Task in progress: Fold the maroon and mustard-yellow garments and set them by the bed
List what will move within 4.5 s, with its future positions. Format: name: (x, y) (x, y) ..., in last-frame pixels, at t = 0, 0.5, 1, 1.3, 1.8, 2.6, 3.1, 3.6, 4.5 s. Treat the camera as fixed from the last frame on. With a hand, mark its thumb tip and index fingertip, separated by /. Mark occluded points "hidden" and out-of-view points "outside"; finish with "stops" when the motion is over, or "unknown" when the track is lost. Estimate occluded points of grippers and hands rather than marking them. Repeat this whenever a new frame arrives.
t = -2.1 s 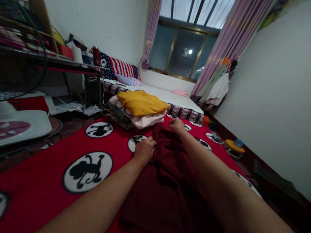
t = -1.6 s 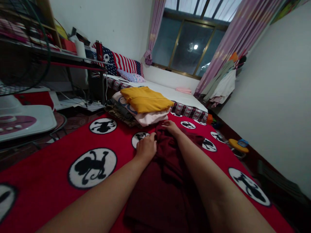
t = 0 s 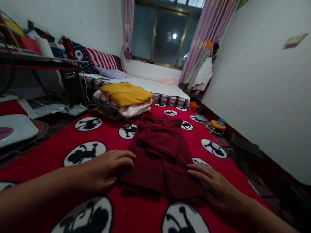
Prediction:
maroon garment: (160, 154) (161, 154) (164, 135) (161, 138) (163, 141) (164, 141) (163, 140) (161, 134) (160, 133)
left hand: (117, 174)/(133, 171) (129, 165)/(139, 167) (145, 120)/(146, 112) (168, 137)/(165, 129) (162, 134)/(161, 132) (155, 131)/(151, 126) (151, 124)/(148, 119) (140, 124)/(144, 124) (141, 129)/(143, 118)
right hand: (202, 188)/(187, 173) (182, 168)/(177, 166) (190, 134)/(188, 129) (167, 137)/(167, 129) (175, 133)/(179, 126) (183, 129)/(186, 123) (177, 131)/(179, 129) (196, 130)/(191, 126) (178, 133)/(184, 126)

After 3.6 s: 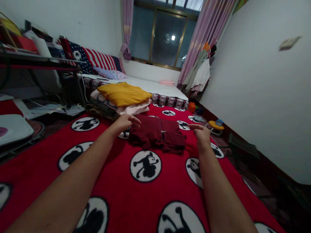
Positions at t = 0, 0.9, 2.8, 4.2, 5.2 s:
maroon garment: (158, 134) (158, 134) (184, 115) stops
mustard-yellow garment: (124, 94) (124, 94) (124, 94) (124, 94) (153, 168)
left hand: (138, 124)/(142, 124) (139, 130)/(140, 118) (139, 122)/(136, 119) (142, 113)/(145, 108) (117, 154)/(120, 159)
right hand: (193, 130)/(189, 126) (176, 133)/(181, 126) (177, 117)/(177, 115) (167, 141)/(165, 141) (192, 131)/(181, 132)

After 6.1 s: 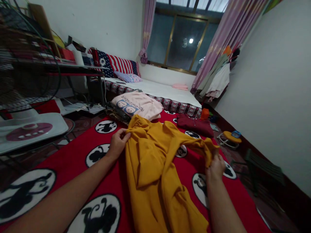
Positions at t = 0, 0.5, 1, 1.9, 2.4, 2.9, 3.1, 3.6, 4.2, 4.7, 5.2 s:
mustard-yellow garment: (158, 168) (149, 165) (152, 173) (169, 154) (176, 170) (168, 182) (166, 186) (157, 175) (159, 176) (161, 172) (162, 170)
left hand: (132, 134)/(131, 132) (128, 128)/(120, 121) (146, 154)/(148, 145) (148, 159)/(164, 156) unknown
right hand: (214, 147)/(212, 153) (180, 142)/(194, 135) (175, 156)/(174, 150) (180, 178)/(167, 157) (229, 196)/(228, 198) (221, 210)/(206, 197) (185, 172)/(179, 164) (179, 164)/(175, 161) (179, 164)/(175, 163) (191, 153)/(189, 149) unknown

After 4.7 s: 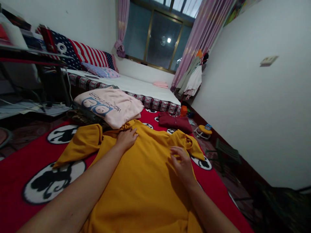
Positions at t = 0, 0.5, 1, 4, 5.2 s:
mustard-yellow garment: (143, 178) (144, 176) (144, 182) (145, 189) (144, 199)
left hand: (137, 134)/(136, 129) (137, 133)/(137, 131) (137, 133)/(137, 132) (81, 182)/(92, 179) (134, 174)/(138, 155)

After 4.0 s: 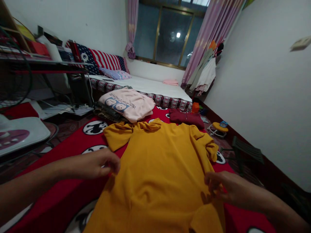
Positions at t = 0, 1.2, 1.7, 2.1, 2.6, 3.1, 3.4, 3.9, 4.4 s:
mustard-yellow garment: (160, 172) (160, 181) (159, 181) (176, 172) (177, 169) (175, 164) (174, 164) (174, 171) (166, 162)
left hand: (112, 160)/(119, 160) (151, 158)/(154, 144) (126, 178)/(120, 179) (173, 168)/(171, 172) (170, 154)/(167, 144) (169, 155)/(167, 144) (163, 144)/(158, 133) (163, 155)/(152, 152) (150, 138)/(149, 131)
right hand: (215, 191)/(206, 186) (193, 147)/(196, 145) (172, 137)/(172, 139) unknown

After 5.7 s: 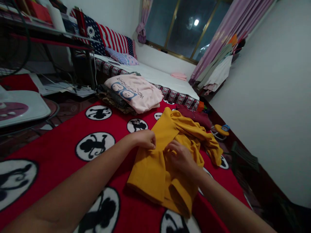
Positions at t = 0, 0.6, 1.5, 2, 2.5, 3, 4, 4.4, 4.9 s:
mustard-yellow garment: (168, 155) (175, 155) (172, 159) (172, 161) (171, 160) (170, 161) (168, 159) (171, 162) (170, 160)
left hand: (153, 149)/(153, 151) (145, 176)/(139, 177) (168, 147)/(168, 136) (156, 125)/(156, 123) (164, 131)/(163, 128) (159, 127)/(158, 125) (161, 143)/(164, 133) (161, 143)/(166, 136) (159, 140)/(161, 140)
right hand: (172, 152)/(165, 151) (168, 185)/(163, 188) (212, 134)/(210, 135) (163, 142)/(158, 140) (189, 141)/(186, 139) (172, 138)/(173, 140) (179, 115)/(179, 112) (176, 128)/(179, 127) (184, 121)/(183, 119)

